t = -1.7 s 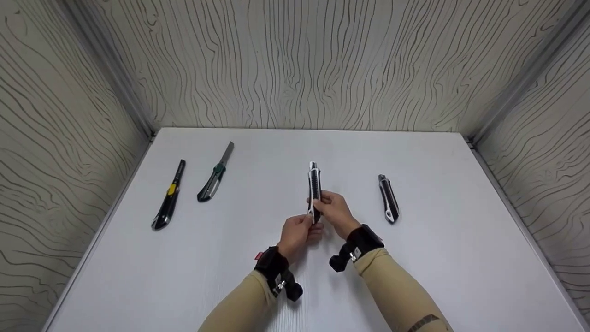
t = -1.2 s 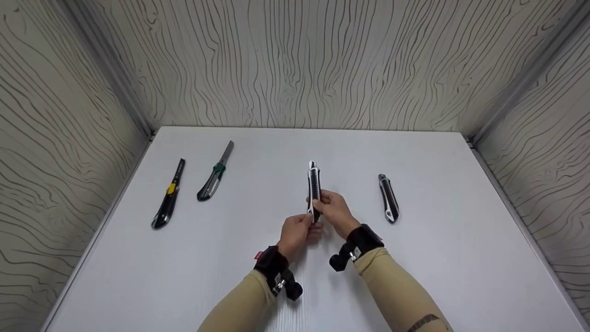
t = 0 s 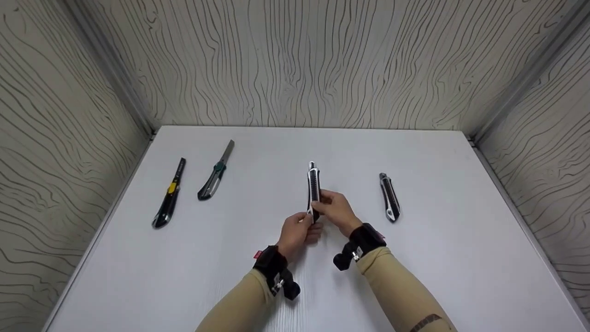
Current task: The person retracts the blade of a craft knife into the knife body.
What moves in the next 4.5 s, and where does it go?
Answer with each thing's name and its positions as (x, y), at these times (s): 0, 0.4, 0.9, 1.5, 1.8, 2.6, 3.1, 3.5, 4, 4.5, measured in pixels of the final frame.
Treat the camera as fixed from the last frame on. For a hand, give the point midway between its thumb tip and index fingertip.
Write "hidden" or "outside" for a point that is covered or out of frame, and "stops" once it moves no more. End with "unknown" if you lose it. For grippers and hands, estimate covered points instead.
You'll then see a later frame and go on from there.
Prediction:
black and silver craft knife: (313, 192) (327, 192) (351, 190) (362, 190) (365, 192) stops
left hand: (323, 225) (336, 227) (355, 225) (366, 228) (359, 228) (347, 226) (343, 228) (341, 226) (318, 214) (271, 210)
right hand: (319, 208) (334, 205) (356, 204) (368, 205) (371, 206) (373, 209) (376, 214) (378, 211) (357, 205) (317, 214)

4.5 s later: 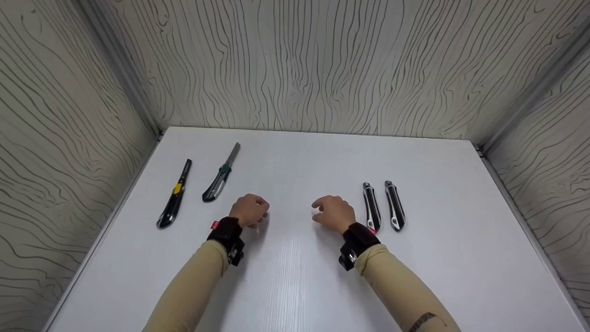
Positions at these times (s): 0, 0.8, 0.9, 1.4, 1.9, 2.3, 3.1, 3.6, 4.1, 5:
green and silver craft knife: (221, 178) (220, 177) (220, 177) (221, 176) (222, 175) (223, 173) (265, 176) (306, 187) (326, 195) (328, 196)
left hand: (275, 214) (213, 211) (213, 209) (218, 208) (224, 205) (225, 203) (262, 205) (302, 216) (323, 225) (330, 225)
right hand: (320, 220) (287, 226) (288, 225) (290, 227) (290, 226) (293, 225) (323, 218) (336, 203) (338, 196) (335, 193)

